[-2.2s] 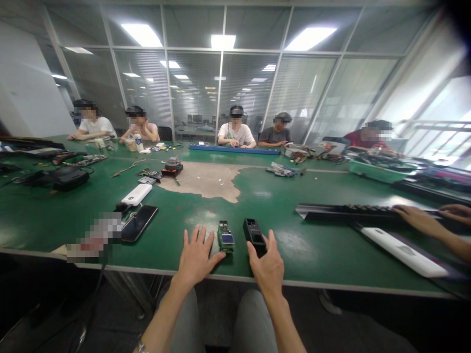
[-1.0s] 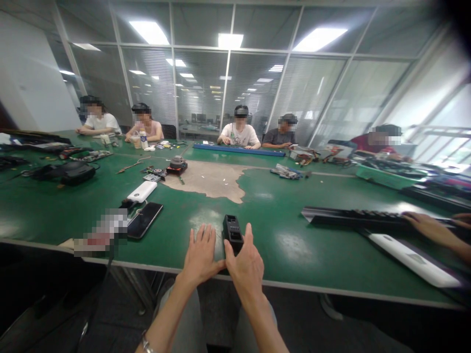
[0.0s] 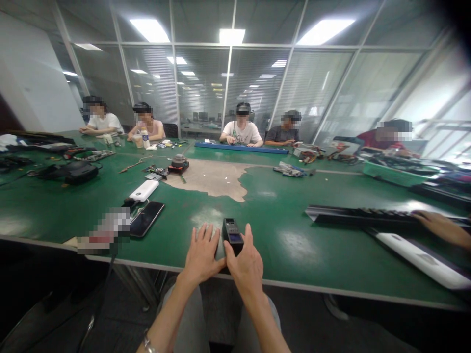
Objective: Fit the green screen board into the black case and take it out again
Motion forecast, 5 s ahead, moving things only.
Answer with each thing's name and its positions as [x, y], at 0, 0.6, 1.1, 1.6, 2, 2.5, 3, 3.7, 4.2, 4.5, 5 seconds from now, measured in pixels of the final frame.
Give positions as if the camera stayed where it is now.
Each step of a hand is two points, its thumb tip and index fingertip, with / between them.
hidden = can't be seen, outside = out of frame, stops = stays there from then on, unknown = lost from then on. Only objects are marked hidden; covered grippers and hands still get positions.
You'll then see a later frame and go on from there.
black plastic case: [233, 236] [266, 233] [268, 236] [269, 237] [266, 233] [236, 227] [233, 230] [232, 233] [246, 220] [269, 231] [269, 236]
right hand: [230, 241]/[251, 225] [263, 237]/[283, 225] [263, 242]/[287, 231] [265, 243]/[288, 232] [263, 238]/[289, 227] [233, 230]/[255, 216] [231, 236]/[252, 220] [228, 239]/[248, 223] [242, 226]/[265, 211] [266, 235]/[287, 224] [265, 240]/[286, 228]

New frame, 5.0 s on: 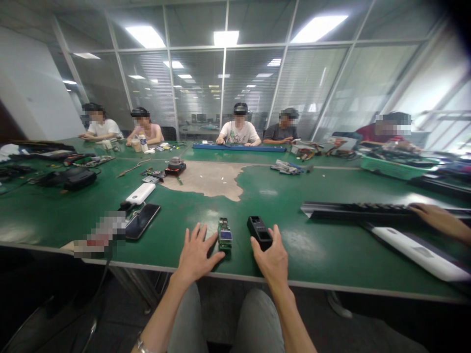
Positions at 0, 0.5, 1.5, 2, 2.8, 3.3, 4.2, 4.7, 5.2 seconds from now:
black plastic case: [260, 233] [260, 233] [224, 228] [223, 232] [224, 232] [256, 229] [255, 235] [227, 225] [224, 234]
left hand: [223, 253]/[218, 233] [223, 253]/[219, 234] [219, 254]/[219, 234] [218, 256]/[214, 231] [218, 255]/[216, 232] [222, 251]/[218, 232] [220, 249]/[219, 233] [221, 252]/[215, 231] [218, 255]/[210, 227]
right hand: [256, 238]/[277, 225] [257, 239]/[277, 225] [221, 232]/[241, 215] [220, 236]/[238, 217] [221, 237]/[240, 220] [252, 233]/[275, 221] [251, 240]/[273, 228] [224, 229]/[244, 213] [221, 242]/[239, 225]

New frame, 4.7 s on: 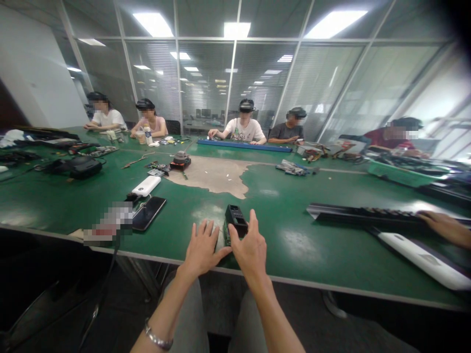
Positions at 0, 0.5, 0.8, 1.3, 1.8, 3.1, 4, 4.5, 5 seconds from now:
black plastic case: [237, 222] [232, 230] [234, 231] [236, 222] [264, 230] [249, 222] [234, 231] [233, 229] [242, 217]
right hand: [234, 225]/[254, 210] [230, 238]/[248, 222] [228, 239]/[249, 223] [233, 227]/[255, 212] [261, 234]/[283, 223] [248, 230]/[270, 216] [230, 240]/[249, 223] [229, 234]/[247, 219] [239, 224]/[261, 209]

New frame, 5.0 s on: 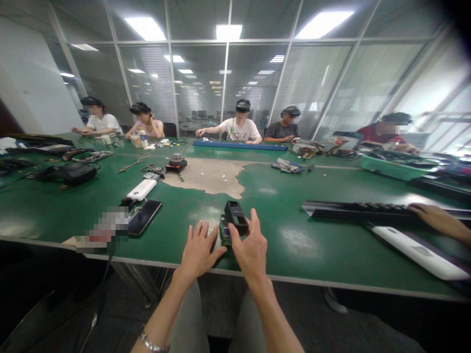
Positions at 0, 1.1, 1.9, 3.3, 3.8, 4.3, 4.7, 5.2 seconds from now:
black plastic case: [236, 218] [256, 229] [230, 223] [244, 215] [256, 228] [256, 230] [237, 221] [229, 226]
right hand: [233, 225]/[255, 208] [251, 235]/[271, 222] [227, 227]/[246, 211] [241, 223]/[262, 208] [253, 233]/[273, 221] [251, 235]/[272, 222] [236, 229]/[257, 213] [223, 230]/[243, 214]

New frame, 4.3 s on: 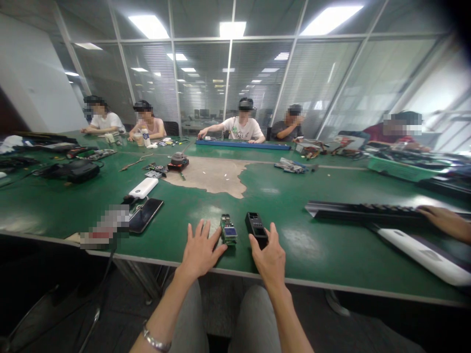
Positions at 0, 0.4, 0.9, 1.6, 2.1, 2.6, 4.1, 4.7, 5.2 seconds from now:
black plastic case: [257, 230] [238, 221] [229, 226] [229, 229] [229, 230] [229, 226] [256, 230] [253, 226] [230, 223]
right hand: [252, 235]/[274, 223] [237, 228]/[258, 212] [224, 230]/[244, 213] [224, 236]/[244, 219] [223, 236]/[245, 220] [225, 234]/[245, 218] [252, 235]/[277, 223] [253, 233]/[277, 222] [229, 227]/[252, 212]

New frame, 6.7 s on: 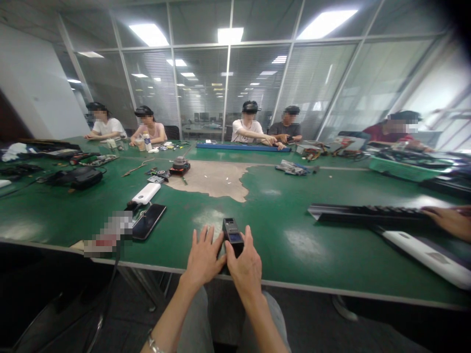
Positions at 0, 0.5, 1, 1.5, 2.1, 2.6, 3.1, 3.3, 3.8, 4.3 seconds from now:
black plastic case: [233, 236] [243, 220] [264, 231] [266, 234] [266, 233] [264, 233] [238, 228] [234, 227] [231, 236] [232, 236]
right hand: [231, 242]/[249, 226] [241, 228]/[264, 213] [261, 235]/[284, 224] [261, 239]/[286, 229] [263, 239]/[284, 229] [262, 237]/[285, 227] [236, 235]/[256, 220] [233, 234]/[254, 217] [229, 243]/[249, 226] [226, 242]/[249, 224]

